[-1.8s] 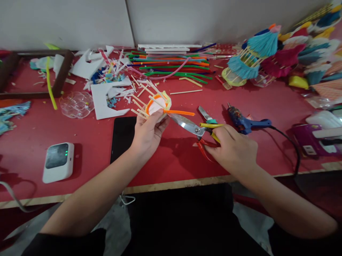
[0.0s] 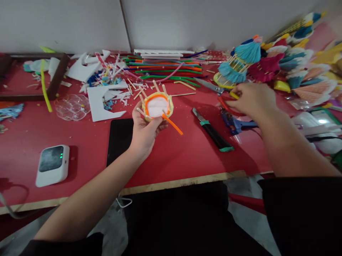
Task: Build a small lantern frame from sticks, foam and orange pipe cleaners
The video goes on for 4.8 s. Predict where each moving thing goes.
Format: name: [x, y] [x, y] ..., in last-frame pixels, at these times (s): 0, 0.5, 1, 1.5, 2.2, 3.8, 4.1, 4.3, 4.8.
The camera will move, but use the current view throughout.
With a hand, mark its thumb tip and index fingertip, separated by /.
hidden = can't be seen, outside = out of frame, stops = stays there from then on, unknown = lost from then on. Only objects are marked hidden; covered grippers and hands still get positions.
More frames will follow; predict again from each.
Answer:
scissors with red and yellow handles: [219, 90] [195, 84] [188, 86] [193, 85] [189, 88] [189, 96] stops
blue hot glue gun: [234, 124] [234, 124] [234, 124] [234, 124] [234, 124] [235, 125] [234, 122] [233, 122] [224, 157]
short orange pipe cleaner piece: [173, 125] [176, 129] [171, 131] [168, 131] [165, 131] [171, 134] [169, 135] [170, 134] [172, 134]
left hand: [163, 119]/[144, 101] [170, 123]/[149, 100] [173, 126]/[150, 100] [171, 126]/[148, 101] [165, 124]/[146, 103] [173, 124]/[148, 97] [173, 125]/[147, 96] [173, 124]/[148, 97] [177, 126]/[152, 98]
right hand: [219, 104]/[230, 99] [204, 93]/[201, 85] [195, 95]/[193, 86] [199, 96]/[198, 85] [196, 95]/[192, 89] [250, 129]/[240, 118] [251, 128]/[243, 124] [247, 130]/[238, 117] [211, 164]/[200, 146]

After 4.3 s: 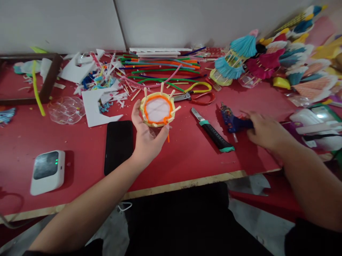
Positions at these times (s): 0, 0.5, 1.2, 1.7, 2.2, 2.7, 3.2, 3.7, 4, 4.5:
round foam and stick lantern frame: [158, 110] [160, 111] [164, 112] [164, 112] [161, 112] [161, 111] [164, 112] [167, 113] [168, 115] [170, 116]
blue hot glue gun: [233, 122] [224, 159] [201, 152] [200, 152] [201, 154] [242, 122] stops
short orange pipe cleaner piece: [168, 137] [170, 137] [173, 136] [175, 136] [176, 134] [182, 130] [183, 133] hidden hidden hidden
left hand: [172, 126]/[144, 98] [176, 128]/[148, 99] [181, 132]/[150, 103] [181, 131]/[149, 104] [177, 129]/[145, 108] [175, 128]/[146, 109] [181, 131]/[148, 108] [178, 128]/[152, 109] [177, 128]/[153, 108] [180, 131]/[158, 109]
right hand: [246, 129]/[237, 115] [211, 166]/[199, 147] [203, 156]/[197, 149] [201, 155]/[202, 153] [205, 159]/[201, 146] [256, 126]/[245, 116] [181, 137]/[174, 131] [186, 133]/[173, 130] [188, 133]/[174, 131] [195, 128]/[179, 130]

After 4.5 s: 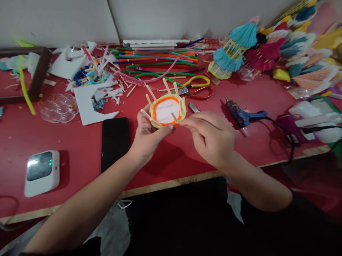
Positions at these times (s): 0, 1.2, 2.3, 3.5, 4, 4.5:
round foam and stick lantern frame: [167, 111] [169, 111] [134, 99] [147, 104] [145, 104] [139, 103]
scissors with red and yellow handles: [184, 91] [184, 91] [202, 80] [194, 119] [190, 120] [187, 129]
short orange pipe cleaner piece: hidden [195, 128] [161, 99] [169, 104] [166, 101] [164, 95]
left hand: [177, 127]/[154, 104] [179, 128]/[156, 101] [147, 106]/[127, 100] [153, 111]/[145, 114] [152, 110]/[146, 113] [148, 108]/[140, 108]
right hand: [193, 123]/[176, 125] [183, 127]/[183, 129] [199, 93]/[217, 91] [201, 117]/[209, 123] [192, 125]/[209, 128] [182, 142]/[207, 141]

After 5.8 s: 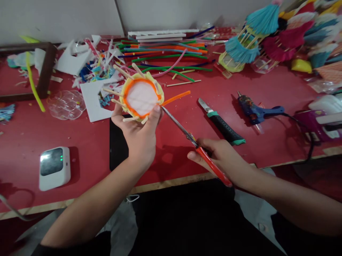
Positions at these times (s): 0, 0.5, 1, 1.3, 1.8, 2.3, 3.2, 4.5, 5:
round foam and stick lantern frame: [142, 97] [139, 96] [136, 96] [142, 95] [157, 96] [136, 90] [169, 108] stops
scissors with red and yellow handles: [192, 139] [191, 136] [194, 121] [189, 115] [183, 108] stops
short orange pipe cleaner piece: [176, 97] [173, 96] [157, 102] hidden hidden hidden [128, 84] stops
pink pipe cleaner: [169, 70] [169, 70] [169, 70] [169, 70] [169, 70] [169, 70] [112, 12] [162, 33] [162, 33]
left hand: [163, 107]/[127, 104] [160, 104]/[126, 102] [151, 100]/[126, 103] [155, 102]/[134, 101] [169, 107]/[147, 93] [154, 102]/[123, 88] [176, 119]/[153, 102] [177, 120]/[156, 102] [178, 121]/[156, 102]
right hand: [183, 156]/[202, 159] [182, 148]/[210, 152] [185, 132]/[208, 139] [189, 134]/[200, 133] [166, 113]/[168, 107] [145, 90]/[158, 90] [116, 35]/[114, 27] [141, 82]/[142, 77] [127, 88]/[131, 77]

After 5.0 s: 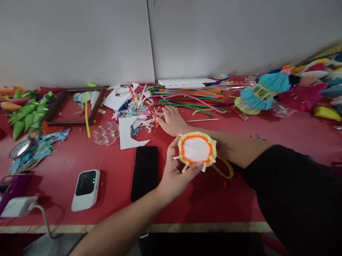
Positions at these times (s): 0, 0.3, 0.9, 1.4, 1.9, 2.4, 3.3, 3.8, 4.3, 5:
round foam and stick lantern frame: [197, 149] [197, 150] [196, 149] [196, 150] [196, 149] [198, 151] [188, 143] [189, 144] [189, 144] [181, 141]
long orange pipe cleaner: hidden hidden hidden hidden hidden hidden hidden hidden [170, 90] [184, 47]
white foam sheet with cutout: [126, 134] [126, 134] [126, 134] [126, 134] [126, 134] [124, 134] [115, 131] stops
pile of colorful craft scraps: [137, 106] [137, 107] [137, 106] [136, 105] [134, 105] [133, 104] [129, 104] [133, 104] stops
left hand: [205, 164]/[181, 138] [205, 163]/[181, 137] [204, 163]/[179, 137] [205, 163]/[180, 137] [203, 163]/[179, 137] [206, 166]/[181, 137] [198, 159]/[174, 136] [196, 155]/[177, 135] [198, 155]/[182, 136] [192, 150]/[176, 136]
right hand: [155, 120]/[158, 110] [152, 113]/[149, 110] [173, 113]/[170, 105] [151, 113]/[148, 107] [141, 112]/[147, 105] [134, 143]/[140, 110] [133, 106]/[133, 93] [181, 88]/[177, 86] [181, 91]/[178, 92] [194, 47]/[188, 51]

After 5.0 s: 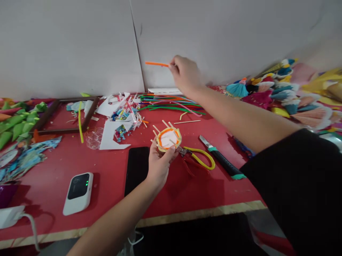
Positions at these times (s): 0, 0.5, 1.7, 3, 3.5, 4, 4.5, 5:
round foam and stick lantern frame: [168, 139] [167, 137] [159, 131] [173, 135] stops
blue hot glue gun: [243, 147] [243, 147] [243, 147] [219, 153] [219, 153] [221, 153] stops
long orange pipe cleaner: [167, 65] [200, 146] [194, 126] stops
left hand: [177, 145]/[164, 136] [177, 144]/[163, 136] [167, 137]/[156, 135] [181, 144]/[168, 135] [181, 145]/[167, 136] [180, 144]/[166, 138] stops
right hand: [172, 66]/[169, 69] [205, 148]/[192, 147] [204, 130]/[193, 127] [210, 155]/[207, 152] [212, 156]/[212, 154] [213, 155]/[215, 155] stops

